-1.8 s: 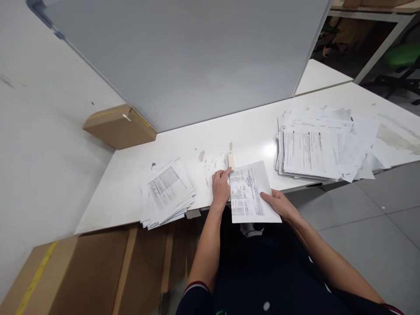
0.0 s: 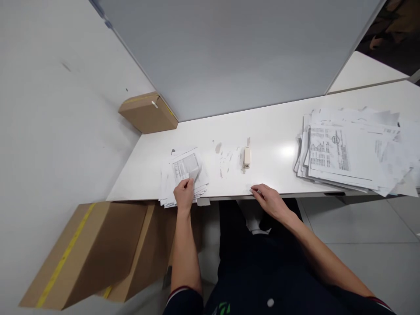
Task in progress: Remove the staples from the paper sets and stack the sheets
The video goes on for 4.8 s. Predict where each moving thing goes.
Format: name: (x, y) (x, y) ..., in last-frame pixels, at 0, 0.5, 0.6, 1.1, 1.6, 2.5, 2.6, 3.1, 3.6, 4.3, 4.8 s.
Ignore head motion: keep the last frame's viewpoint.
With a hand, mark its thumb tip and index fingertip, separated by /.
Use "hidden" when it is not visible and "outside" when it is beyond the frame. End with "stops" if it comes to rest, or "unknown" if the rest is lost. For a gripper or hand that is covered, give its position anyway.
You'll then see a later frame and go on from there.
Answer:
printed paper set with bulleted text: (186, 169) (219, 174) (223, 179) (215, 189) (231, 197) (241, 168) (242, 167) (240, 169) (251, 180) (266, 185) (267, 194)
left hand: (192, 180)/(192, 181) (220, 199)/(216, 203) (221, 202)/(219, 206) (189, 205)/(190, 196) (214, 216)/(216, 214) (220, 175)/(218, 171) (223, 174)/(221, 168) (221, 175)/(222, 175) (240, 185)/(238, 176) (221, 170)/(223, 166) (234, 171)/(237, 163)
right hand: (254, 192)/(249, 190) (242, 177)/(234, 183) (239, 178)/(232, 185) (239, 191)/(235, 191) (242, 200)/(239, 193) (257, 176)/(252, 170) (257, 176)/(252, 168) (256, 177)/(250, 171) (287, 176)/(277, 179) (282, 187)/(279, 192) (274, 198)/(269, 196)

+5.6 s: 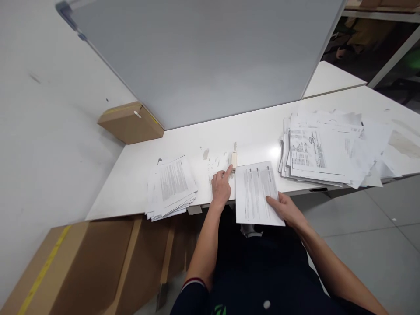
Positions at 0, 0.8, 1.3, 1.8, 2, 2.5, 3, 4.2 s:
printed paper set with bulleted text: (257, 193) (316, 156) stops
printed paper set with QR code: (173, 180) (173, 180) (185, 175) (215, 189) (213, 189) (221, 196) (219, 202) (230, 184)
left hand: (224, 179)/(231, 166) (195, 192)/(190, 186) (191, 190)/(190, 194) (202, 205)/(204, 206) (180, 208)/(185, 200) (198, 216)/(204, 214) (206, 206)/(205, 198) (215, 188)/(199, 175)
right hand: (266, 197)/(263, 193) (329, 162)/(343, 148) (250, 193)/(249, 184) (232, 184)/(222, 193) (229, 190)/(223, 192) (232, 200)/(226, 196) (236, 209)/(233, 210) (262, 173)/(253, 178)

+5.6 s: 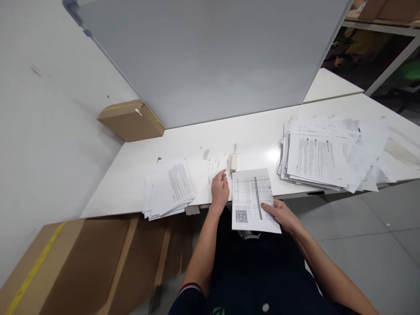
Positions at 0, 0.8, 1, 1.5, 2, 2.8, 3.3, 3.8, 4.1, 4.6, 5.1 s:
printed paper set with QR code: (254, 200) (253, 196) (280, 180) (316, 160) stops
printed paper set with faint form: (176, 183) (176, 183) (176, 183) (176, 183) (176, 183) (222, 194) (232, 203) (231, 203) (231, 203) (223, 202) (225, 207)
left hand: (225, 179)/(225, 171) (223, 181)/(231, 168) (224, 181)/(228, 168) (191, 198)/(187, 191) (188, 197)/(185, 190) (233, 224)/(236, 221) (194, 198)/(187, 193) (184, 196)/(187, 197) (178, 195)/(177, 195) (168, 200)/(169, 196) (205, 222)/(207, 223)
right hand: (261, 205)/(257, 203) (261, 200)/(257, 197) (286, 187)/(284, 183) (338, 162)/(357, 149) (255, 198)/(252, 190) (232, 201)/(227, 201) (243, 206)/(237, 205) (242, 206)/(237, 206) (242, 206)/(237, 206) (239, 206)/(234, 206) (239, 205)/(233, 202)

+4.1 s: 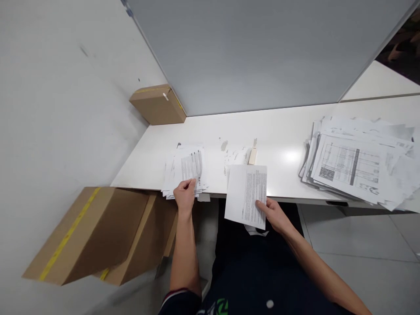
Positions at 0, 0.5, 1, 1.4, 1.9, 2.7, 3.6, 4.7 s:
printed paper set with faint form: (246, 196) (239, 193) (239, 199) (239, 203) (250, 164) (250, 166) (255, 174) (266, 193)
left hand: (195, 180)/(193, 180) (188, 183)/(189, 179) (217, 209)/(219, 211) (223, 202)/(226, 200) (231, 171)/(231, 167) (231, 170)/(232, 168) (237, 176)/(237, 174) (240, 171)/(251, 162)
right hand: (257, 201)/(250, 200) (254, 201)/(248, 200) (254, 199)/(247, 195) (251, 210)/(246, 205) (267, 177)/(261, 169) (268, 175)/(260, 171) (288, 172)/(283, 177) (276, 195)/(270, 194)

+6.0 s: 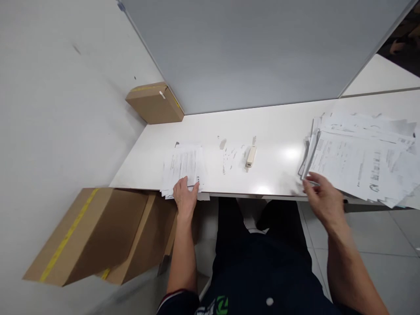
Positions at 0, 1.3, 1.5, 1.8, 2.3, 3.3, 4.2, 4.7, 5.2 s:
printed paper set with paragraphs: (183, 167) (188, 169) (183, 175) (182, 177) (205, 176) (249, 196) (240, 195) (245, 198) (253, 172)
left hand: (197, 184)/(188, 177) (192, 180)/(194, 183) (194, 182)/(194, 183) (195, 187)/(193, 178) (223, 205)/(225, 208) (197, 181)/(200, 182) (249, 214)/(252, 215) (222, 192)/(218, 184) (235, 171)/(235, 165)
right hand: (304, 182)/(307, 173) (253, 202)/(248, 197) (252, 203)/(248, 198) (251, 203)/(246, 198) (245, 199)/(237, 196) (259, 200)/(252, 198) (258, 192)/(247, 196) (257, 203)/(250, 198) (263, 177)/(258, 172)

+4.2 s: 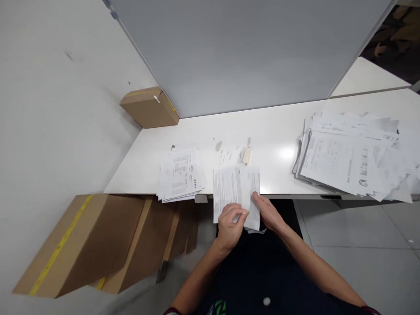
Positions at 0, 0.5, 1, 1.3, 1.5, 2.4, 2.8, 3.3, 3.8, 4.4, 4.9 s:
printed paper set with paragraphs: (236, 195) (241, 198) (248, 172) (243, 169) (246, 172) (260, 197) (262, 193) (260, 190) (315, 166) (330, 159) (330, 159)
left hand: (246, 213)/(248, 214) (218, 193)/(215, 185) (230, 172)/(230, 166) (226, 171)/(227, 165) (225, 174)/(214, 162) (230, 170)/(227, 163) (233, 172)/(235, 162) (233, 172)/(243, 162) (226, 186)/(228, 177) (197, 189)/(195, 186) (183, 187)/(182, 187)
right hand: (254, 192)/(243, 197) (253, 203)/(247, 199) (258, 176)/(253, 172) (259, 175)/(254, 174) (272, 171)/(264, 171) (267, 196)/(263, 198) (269, 194)/(264, 192) (268, 192)/(263, 190) (322, 172)/(322, 171) (328, 172)/(338, 162) (250, 198)/(249, 190)

